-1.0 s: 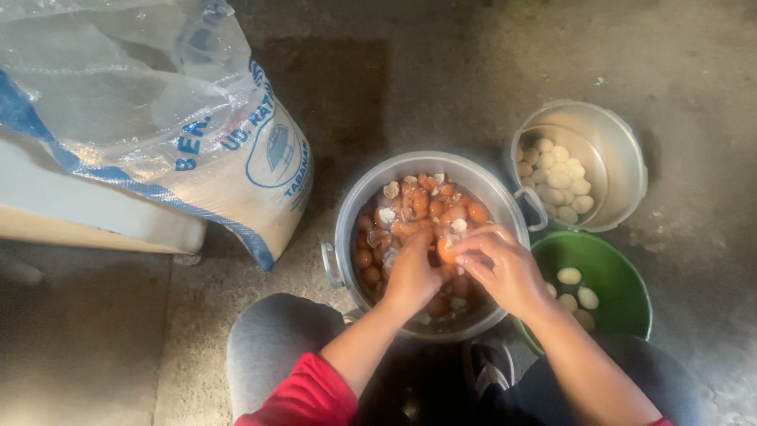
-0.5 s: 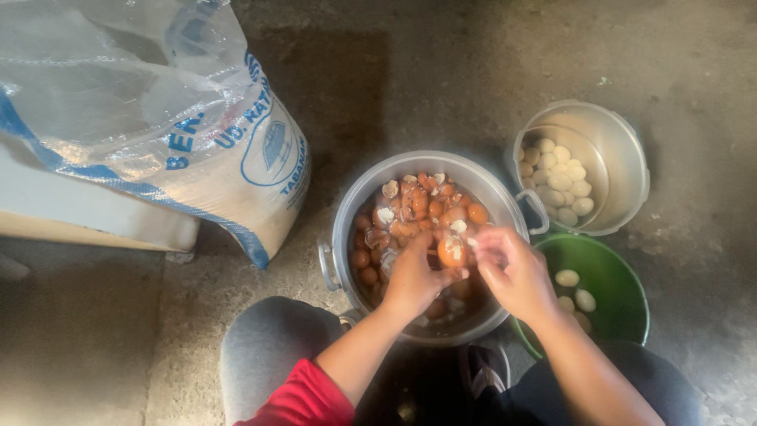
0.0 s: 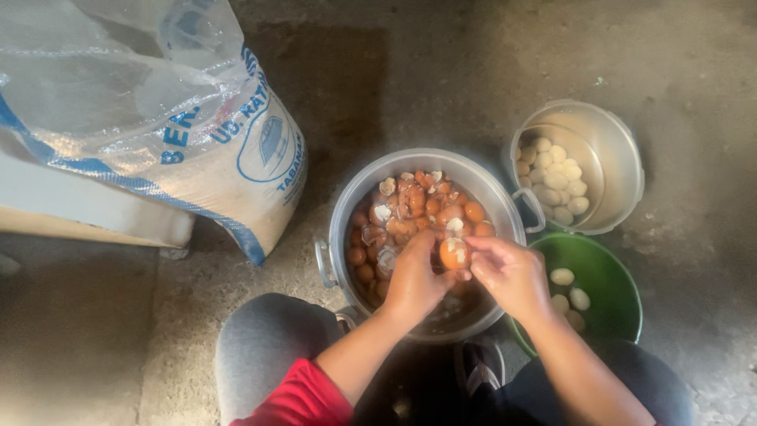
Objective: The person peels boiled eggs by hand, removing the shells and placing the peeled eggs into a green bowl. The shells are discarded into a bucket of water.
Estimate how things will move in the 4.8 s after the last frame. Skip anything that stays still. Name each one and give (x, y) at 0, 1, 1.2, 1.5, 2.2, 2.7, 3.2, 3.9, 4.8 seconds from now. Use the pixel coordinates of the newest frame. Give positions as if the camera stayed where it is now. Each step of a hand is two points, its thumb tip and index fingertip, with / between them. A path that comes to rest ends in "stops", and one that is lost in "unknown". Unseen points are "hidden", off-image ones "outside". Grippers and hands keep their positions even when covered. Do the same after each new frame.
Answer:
boiled egg: (454, 253) (454, 251) (455, 249) (458, 251) (453, 244) (452, 246) (439, 259) hidden hidden
left hand: (463, 272)/(445, 236) (463, 271)/(445, 234) (460, 264)/(451, 233) (451, 253)/(455, 234) (434, 239)/(453, 229) (457, 263)/(453, 229) (435, 237)/(450, 236) (415, 233)/(426, 239) (425, 292)/(417, 289)
right hand: (472, 262)/(469, 239) (482, 255)/(475, 234) (487, 251)/(478, 226) (475, 261)/(468, 231) (469, 263)/(467, 231) (470, 269)/(464, 233) (487, 256)/(483, 230) (436, 254)/(435, 242) (438, 291)/(439, 284)

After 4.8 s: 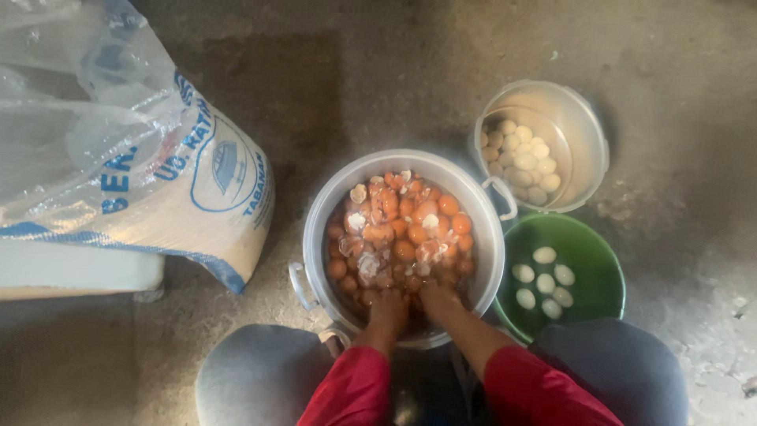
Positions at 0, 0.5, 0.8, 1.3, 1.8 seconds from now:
left hand: (410, 294)/(402, 292) (420, 316)/(411, 309) (437, 313)/(426, 306) (435, 315)/(433, 316) (442, 315)/(439, 317)
right hand: (422, 291)/(423, 283) (554, 168)/(520, 168) (494, 217)/(479, 207) (446, 250)/(433, 243) (448, 245)/(436, 238)

